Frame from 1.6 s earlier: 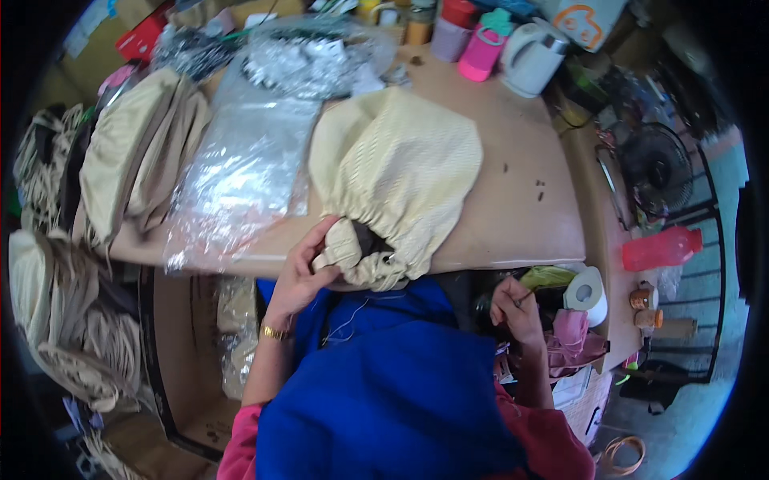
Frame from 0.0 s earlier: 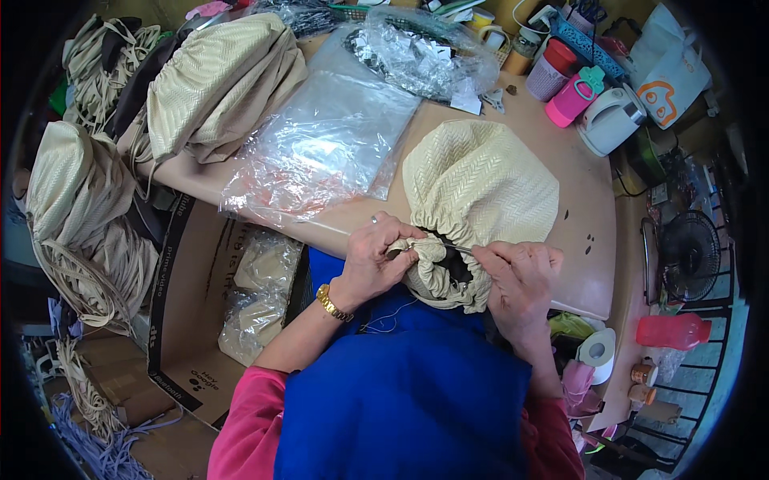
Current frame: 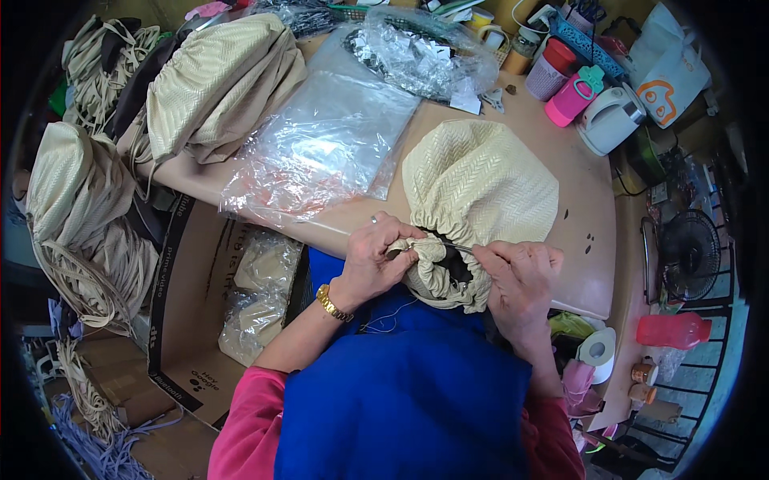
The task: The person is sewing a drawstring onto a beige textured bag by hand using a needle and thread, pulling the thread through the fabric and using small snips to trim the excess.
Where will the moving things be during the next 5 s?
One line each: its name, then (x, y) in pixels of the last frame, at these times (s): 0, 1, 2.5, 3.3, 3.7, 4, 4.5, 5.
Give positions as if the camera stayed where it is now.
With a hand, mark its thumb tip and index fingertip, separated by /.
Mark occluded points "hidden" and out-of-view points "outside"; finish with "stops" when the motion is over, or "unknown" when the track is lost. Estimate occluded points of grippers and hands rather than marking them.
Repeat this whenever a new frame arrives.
thin metal needle tool with handle: (471, 252) (460, 227) (460, 228) (465, 228) (473, 233) (472, 238) (468, 230) (466, 230)
left hand: (414, 252)/(416, 237) (407, 232)/(409, 228) (410, 232)/(411, 227) (415, 235)/(415, 229) (413, 237)/(415, 230) stops
right hand: (495, 271)/(482, 248) (492, 237)/(468, 225) (488, 229)/(471, 221) (496, 233)/(475, 226) (502, 253)/(480, 234) (491, 256)/(474, 238) (483, 235)/(470, 228) (489, 233)/(476, 226)

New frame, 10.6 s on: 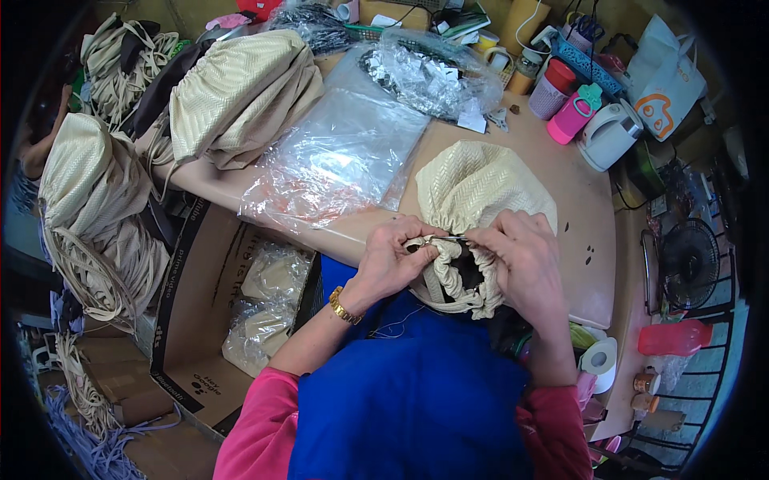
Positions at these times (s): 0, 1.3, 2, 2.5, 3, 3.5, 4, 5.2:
thin metal needle tool with handle: (463, 238) (466, 242) (466, 241) (461, 239) (454, 244) (457, 242) (462, 239) (465, 198)
left hand: (431, 251)/(441, 235) (431, 252)/(439, 239) (430, 253)/(441, 239) (427, 250)/(440, 236) (430, 256)/(443, 240) (431, 260)/(445, 241) (431, 258)/(446, 237) (466, 303)/(472, 273)
right hand: (493, 251)/(479, 236) (482, 239)/(474, 240) (496, 249)/(478, 236) (490, 261)/(479, 243) (478, 258)/(475, 249) (479, 241)/(471, 235) (476, 238)/(474, 233) (458, 218)/(462, 195)

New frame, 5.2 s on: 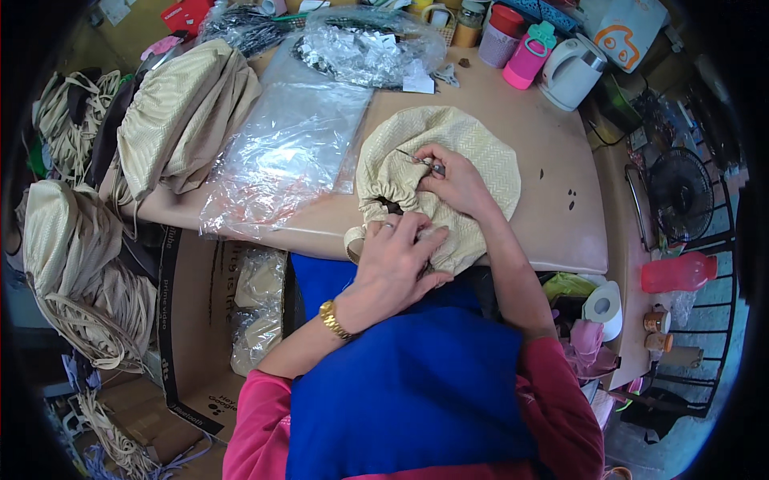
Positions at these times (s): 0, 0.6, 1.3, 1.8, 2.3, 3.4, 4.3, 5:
thin metal needle tool with handle: (424, 163) (426, 165) (454, 192) (437, 239) (436, 240) (412, 230) (419, 223) (404, 217)
left hand: (442, 275)/(441, 242) (314, 290)/(310, 290) (393, 257)/(353, 224) (376, 268)/(389, 234) (379, 250)/(390, 228) (374, 244)/(384, 225) stops
right hand: (421, 186)/(420, 161) (418, 188)/(419, 164) (444, 209)/(444, 186) (440, 241)/(433, 234) (446, 244)/(437, 235) (431, 245)/(419, 230) (442, 226)/(423, 219) (428, 220)/(418, 214)

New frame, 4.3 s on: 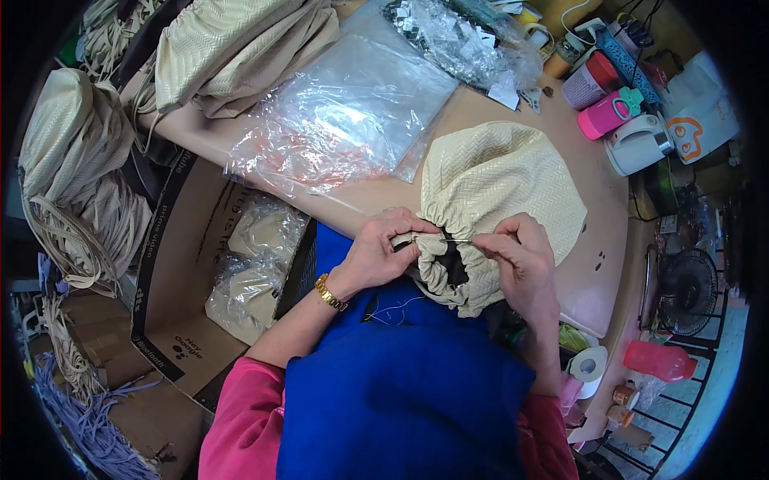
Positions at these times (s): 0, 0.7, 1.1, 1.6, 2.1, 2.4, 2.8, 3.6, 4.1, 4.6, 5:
beige textured drawstring bag: (493, 214) (493, 215) (492, 216) (493, 215) (493, 216) (493, 215) (500, 223) (505, 228) stops
thin metal needle tool with handle: (473, 241) (466, 231) (469, 233) (471, 235) (470, 240) (466, 241) (491, 246) (501, 252) (484, 249) (487, 243) (488, 243)
left hand: (424, 245)/(432, 230) (416, 245)/(431, 230) (424, 246)/(434, 230) (421, 245)/(433, 230) (419, 245)/(433, 230) (416, 245)/(431, 231) (441, 256)/(448, 233) (437, 256)/(451, 233) (443, 253)/(447, 231) stops
right hand: (494, 252)/(481, 239) (489, 244)/(481, 235) (488, 236)/(479, 232) (490, 241)/(479, 232) (489, 259)/(472, 236) (486, 260)/(470, 240) (514, 269)/(496, 244) (526, 275)/(508, 249) (512, 266)/(498, 245) (511, 246)/(501, 238) (515, 256)/(498, 242)

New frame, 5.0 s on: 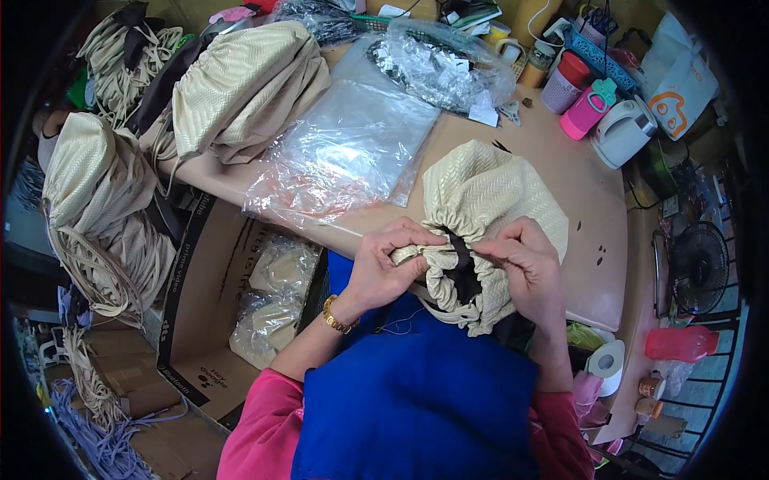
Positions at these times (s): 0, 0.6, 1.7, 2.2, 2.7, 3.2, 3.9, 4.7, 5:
right hand: (501, 257)/(481, 246) (497, 272)/(476, 250) (500, 262)/(478, 249) (496, 264)/(477, 247) (499, 253)/(484, 241) (505, 260)/(489, 245) (503, 274)/(480, 256) (505, 276)/(484, 254) (503, 281)/(480, 254)

